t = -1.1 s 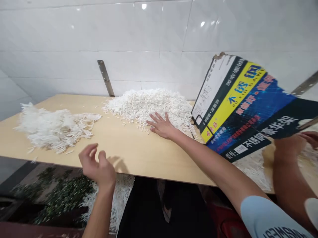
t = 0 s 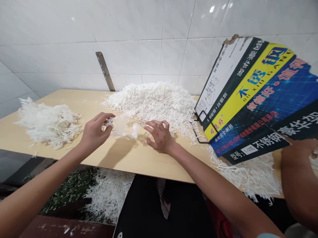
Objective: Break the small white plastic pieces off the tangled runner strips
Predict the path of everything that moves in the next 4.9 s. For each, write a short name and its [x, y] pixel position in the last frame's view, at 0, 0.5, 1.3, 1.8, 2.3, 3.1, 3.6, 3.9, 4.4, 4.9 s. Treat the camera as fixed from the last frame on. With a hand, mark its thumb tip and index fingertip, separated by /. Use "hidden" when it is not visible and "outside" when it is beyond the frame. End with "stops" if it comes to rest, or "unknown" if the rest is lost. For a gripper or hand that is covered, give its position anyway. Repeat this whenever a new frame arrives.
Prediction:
white plastic runner strip: [123, 128] [134, 128] [191, 170] [172, 186] [148, 172] [156, 168] [161, 168] [159, 168] stops
left hand: [110, 125]/[115, 118] [125, 124]/[128, 111] [148, 173]/[165, 144] [158, 162]/[156, 154] [137, 134]/[137, 134] [127, 132]/[135, 135] [172, 140]/[171, 138] [172, 141]/[171, 150] [171, 139]/[170, 147] [171, 143]/[169, 151]
right hand: [146, 136]/[143, 128] [149, 130]/[147, 125] [220, 167]/[215, 166] [221, 214]/[203, 203] [174, 187]/[170, 183] [166, 139]/[168, 142] [171, 134]/[170, 138] [174, 133]/[175, 138] [176, 130]/[171, 128] [182, 129]/[179, 135]

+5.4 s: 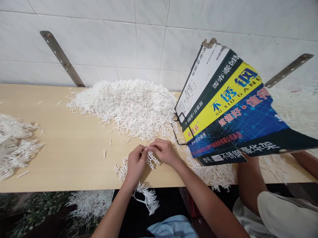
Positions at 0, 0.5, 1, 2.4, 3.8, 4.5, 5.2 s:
left hand: [149, 148]/[150, 154] [147, 146]/[149, 152] [153, 153]/[152, 160] [152, 149]/[151, 161] [152, 155]/[154, 160] stops
right hand: [151, 146]/[149, 148] [149, 147]/[147, 146] [163, 135]/[162, 142] [159, 141]/[153, 136] [150, 147]/[156, 154] [155, 140]/[155, 146] [154, 145]/[153, 149]

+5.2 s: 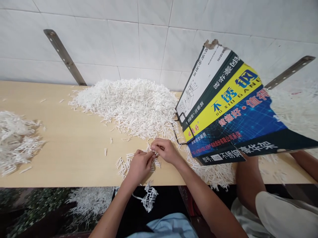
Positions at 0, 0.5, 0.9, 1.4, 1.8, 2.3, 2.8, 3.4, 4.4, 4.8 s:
left hand: [153, 155]/[154, 160] [149, 149]/[148, 155] [152, 151]/[146, 163] [151, 151]/[154, 155] [152, 151]/[153, 157] [151, 151]/[153, 152] [147, 146]/[145, 159] [148, 148]/[147, 159] [145, 149]/[148, 152] [142, 147]/[144, 153]
right hand: [154, 143]/[153, 148] [151, 147]/[149, 147] [163, 135]/[160, 140] [154, 143]/[154, 147] [163, 134]/[159, 137] [161, 135]/[160, 142] [155, 144]/[151, 141] [155, 142]/[151, 143] [156, 141]/[155, 145] [153, 143]/[151, 142]

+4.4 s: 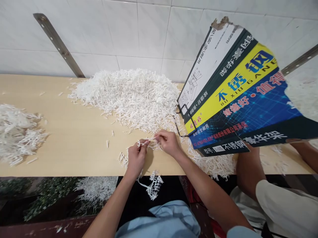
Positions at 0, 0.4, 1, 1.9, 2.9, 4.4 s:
white plastic runner strip: [143, 169] [143, 168] [145, 168] [152, 179] [146, 181] [147, 181]
left hand: [146, 141]/[149, 144] [143, 139]/[145, 145] [147, 142]/[150, 145] [151, 168]/[151, 157] [138, 164]/[140, 157] [147, 160]/[151, 145]
right hand: [157, 133]/[155, 137] [154, 135]/[152, 134] [166, 131]/[164, 135] [148, 160]/[149, 163] [170, 167]/[162, 163] [158, 144]/[158, 150]

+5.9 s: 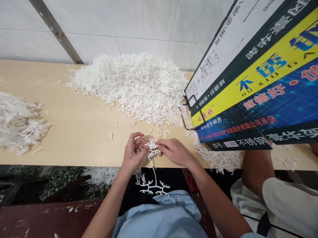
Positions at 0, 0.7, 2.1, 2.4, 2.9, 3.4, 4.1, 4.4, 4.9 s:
white plastic runner strip: [152, 169] [145, 169] [143, 165] [144, 166] [150, 164] [148, 164] [148, 163] [150, 166] [149, 170]
left hand: [149, 145]/[142, 136] [147, 142]/[142, 134] [143, 139]/[141, 131] [146, 139]/[141, 131] [150, 138]/[152, 144] [149, 136]/[150, 140] [145, 135]/[147, 138] [154, 140]/[154, 142] [152, 140]/[153, 143]
right hand: [159, 141]/[155, 145] [151, 120]/[156, 103] [133, 105]/[132, 111] [146, 138]/[143, 137] [156, 127]/[155, 132] [147, 134]/[147, 136] [148, 134]/[146, 134] [153, 130]/[154, 135] [149, 134]/[150, 136]

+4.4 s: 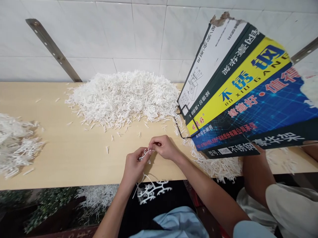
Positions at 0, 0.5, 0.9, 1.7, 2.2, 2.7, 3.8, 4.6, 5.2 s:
white plastic runner strip: [148, 180] [147, 185] [149, 182] [147, 180] [151, 178] [153, 183] [152, 181] [154, 179] [156, 178]
left hand: [152, 152]/[152, 154] [149, 151]/[151, 155] [149, 151]/[150, 156] [139, 145]/[142, 151] [148, 151]/[147, 151] [149, 152]/[150, 155] [145, 149]/[144, 152] [147, 148]/[146, 153] [149, 148]/[148, 152]
right hand: [150, 142]/[151, 147] [146, 145]/[148, 148] [146, 142]/[146, 144] [144, 159]/[145, 156] [149, 146]/[150, 149] [147, 146]/[149, 148] [145, 148]/[144, 147] [150, 142]/[149, 148] [150, 142]/[153, 150]

